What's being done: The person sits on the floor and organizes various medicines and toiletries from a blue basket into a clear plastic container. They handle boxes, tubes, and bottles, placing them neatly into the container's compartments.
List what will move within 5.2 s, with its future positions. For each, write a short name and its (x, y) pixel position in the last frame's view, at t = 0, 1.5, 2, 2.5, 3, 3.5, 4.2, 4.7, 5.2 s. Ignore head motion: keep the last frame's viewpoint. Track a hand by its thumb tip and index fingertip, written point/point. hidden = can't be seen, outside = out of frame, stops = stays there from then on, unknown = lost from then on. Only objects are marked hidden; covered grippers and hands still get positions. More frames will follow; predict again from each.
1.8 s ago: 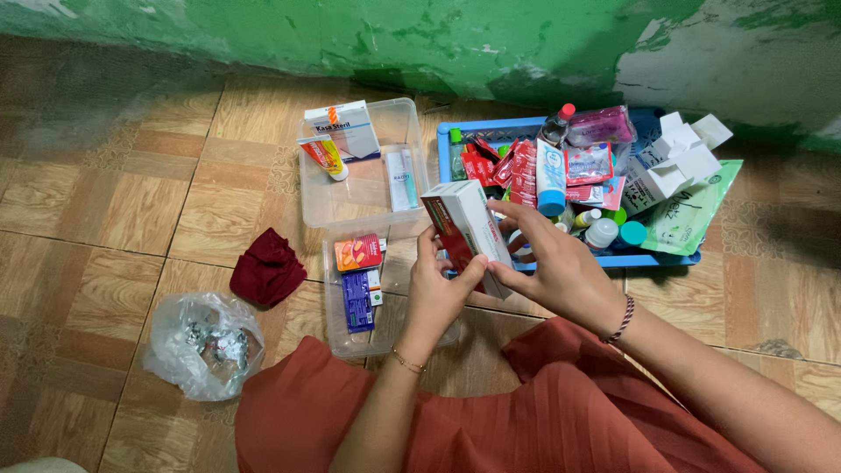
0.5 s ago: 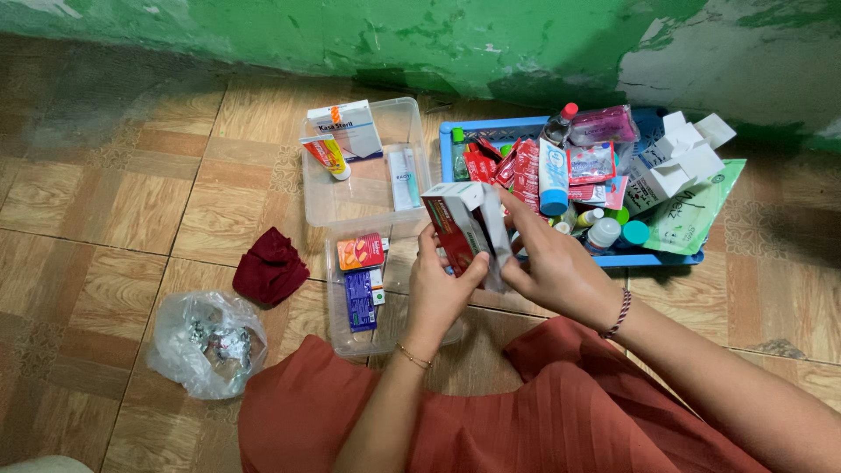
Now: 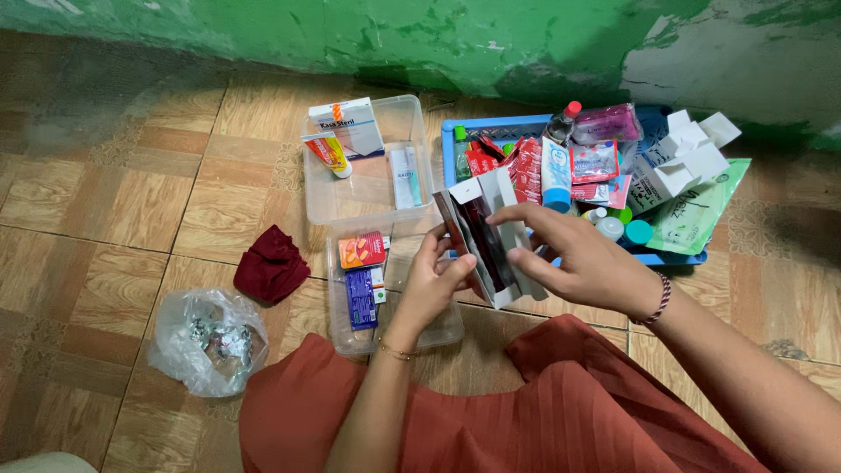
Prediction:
red and white medicine box: (481, 239) (460, 236) (439, 236) (448, 239) (446, 238) (443, 238) (446, 234) (439, 237) (432, 235)
dark red foil medicine strip: (527, 171) (527, 171) (527, 171) (521, 167) (514, 169) (499, 159) (458, 203) (473, 200) (441, 230)
left hand: (469, 259)/(455, 225) (471, 251)/(430, 212) (452, 245)/(399, 216) (459, 249)/(411, 220) (456, 248)/(410, 219) (455, 247)/(405, 220) (463, 255)/(408, 221) (459, 247)/(402, 218) (462, 245)/(398, 218)
right hand: (514, 255)/(495, 220) (508, 236)/(501, 183) (549, 177)/(535, 163) (535, 201)/(522, 193) (549, 204)/(523, 198) (561, 134)/(559, 128) (513, 200)/(519, 191) (528, 192)/(544, 181) (487, 214)/(496, 201)

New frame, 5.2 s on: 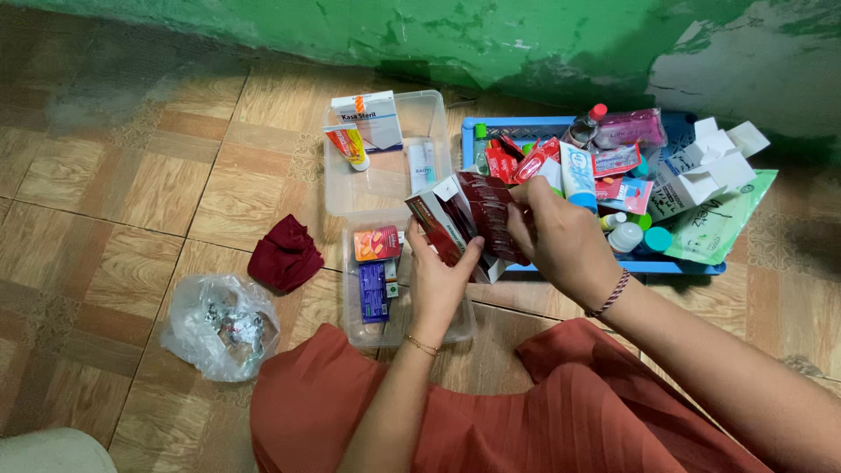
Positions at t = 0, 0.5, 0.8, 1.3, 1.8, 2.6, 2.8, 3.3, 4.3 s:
red and white medicine box: (452, 229) (446, 226) (446, 226) (457, 229) (471, 238) (465, 234) (464, 232) (458, 227) (453, 226)
dark red foil medicine strip: (493, 217) (490, 230) (490, 230) (495, 224) (513, 259) (480, 232) (480, 232) (469, 226) (461, 226)
left hand: (482, 241)/(418, 210) (471, 240)/(407, 210) (474, 240)/(408, 209) (485, 243)/(421, 210) (502, 260)/(440, 217) (489, 246)/(432, 215) (487, 245)/(430, 214) (477, 240)/(422, 213) (471, 241)/(414, 211)
right hand: (512, 210)/(523, 197) (509, 221)/(511, 200) (510, 219)/(511, 199) (508, 213)/(502, 176) (499, 210)/(485, 186) (502, 244)/(504, 202) (505, 245)/(501, 216) (512, 241)/(492, 207) (512, 243)/(481, 211)

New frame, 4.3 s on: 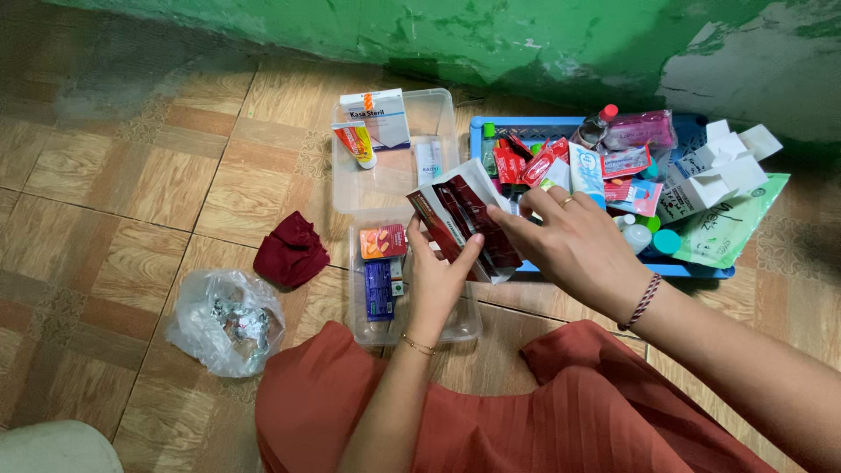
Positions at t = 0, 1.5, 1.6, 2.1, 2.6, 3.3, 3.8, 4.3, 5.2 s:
red and white medicine box: (461, 225) (464, 237) (464, 237) (463, 229) (470, 227) (470, 227) (470, 227) (468, 226) (493, 241)
left hand: (478, 240)/(421, 210) (407, 219)/(450, 217) (416, 216)/(450, 216) (437, 217)/(451, 222) (468, 227)/(457, 221) (467, 230)/(455, 223) (463, 230)/(453, 225) (464, 231)/(455, 225) (497, 248)/(473, 227)
right hand: (520, 242)/(491, 210) (519, 269)/(467, 246) (513, 276)/(466, 248) (502, 262)/(484, 225) (505, 255)/(489, 212) (509, 256)/(483, 212) (508, 261)/(479, 216) (503, 254)/(482, 215) (487, 223)/(482, 197)

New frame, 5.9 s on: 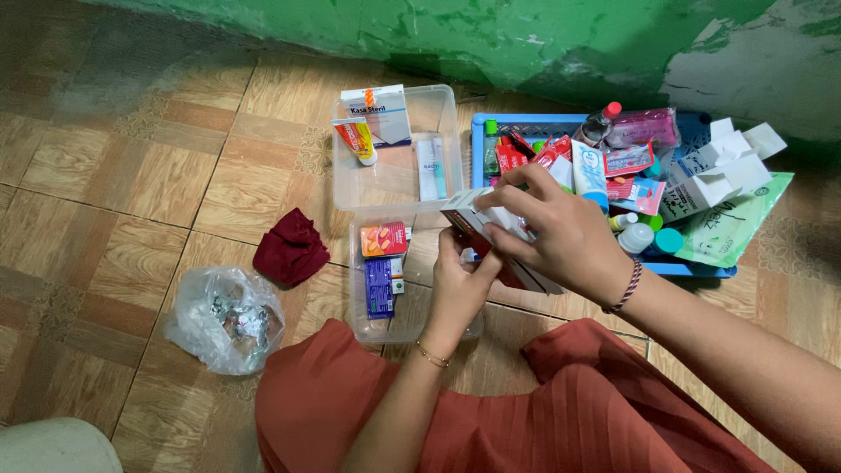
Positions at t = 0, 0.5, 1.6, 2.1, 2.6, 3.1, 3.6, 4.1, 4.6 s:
red and white medicine box: (494, 239) (481, 233) (469, 227) (463, 196) (450, 119) (417, 106) (403, 109) (367, 114) (363, 122)
left hand: (499, 249)/(474, 227) (470, 234)/(461, 222) (461, 226)/(459, 224) (433, 208)/(445, 207) (354, 152)/(344, 138) (343, 135)/(339, 115) (342, 142)/(345, 139) stops
right hand: (489, 234)/(485, 207) (508, 248)/(483, 214) (489, 259)/(467, 218) (503, 229)/(516, 183) (476, 117)/(483, 76) (435, 104)/(438, 56) (411, 108)/(410, 61) (369, 122)/(360, 88) (367, 123)/(351, 98)

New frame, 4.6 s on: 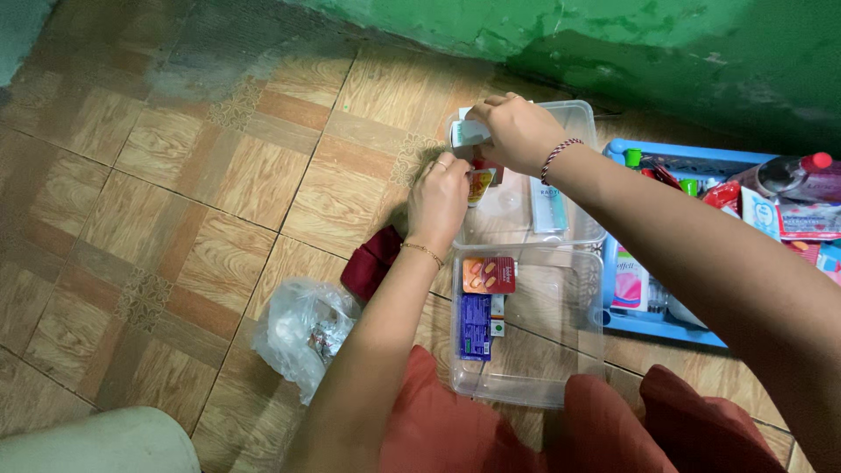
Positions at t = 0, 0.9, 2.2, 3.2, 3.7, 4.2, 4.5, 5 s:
white tube with blue cap: (761, 217) (761, 217) (761, 217) (747, 226) (754, 224) (687, 261) (654, 271) (669, 281)
left hand: (464, 174)/(465, 171) (461, 168)/(460, 165) (490, 164)/(485, 150) (703, 276)/(703, 269) (715, 288)/(716, 276) (714, 294)/(718, 284) (647, 298)/(657, 285) (618, 292)/(658, 291)
right hand: (488, 149)/(473, 119) (482, 155)/(471, 116) (548, 128)/(542, 77) (756, 255)/(783, 232) (763, 250)/(793, 232) (749, 328)/(787, 304) (690, 364)/(726, 324) (675, 409)/(673, 326)

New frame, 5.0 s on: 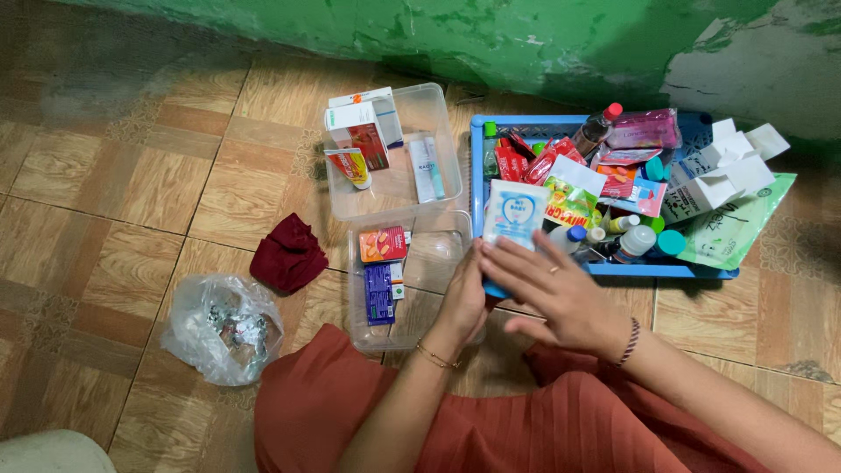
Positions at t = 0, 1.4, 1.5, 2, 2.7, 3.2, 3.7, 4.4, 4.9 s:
white tube with blue cap: (511, 230) (527, 243) (526, 242) (518, 240) (525, 245) (517, 243) (506, 240) (496, 240) (493, 239)
left hand: (469, 244)/(505, 240) (502, 259)/(517, 231) (501, 259)/(514, 232) (491, 258)/(501, 227) (494, 259)/(508, 232) (491, 259)/(503, 231) (483, 259)/(496, 229) (473, 257)/(488, 231) (471, 258)/(485, 230)
right hand: (501, 328)/(487, 259) (557, 219)/(562, 170) (561, 224)/(571, 169) (508, 294)/(497, 233) (585, 194)/(568, 156) (549, 218)/(525, 193) (534, 215)/(513, 191) (526, 214)/(502, 190) (523, 211)/(498, 189)

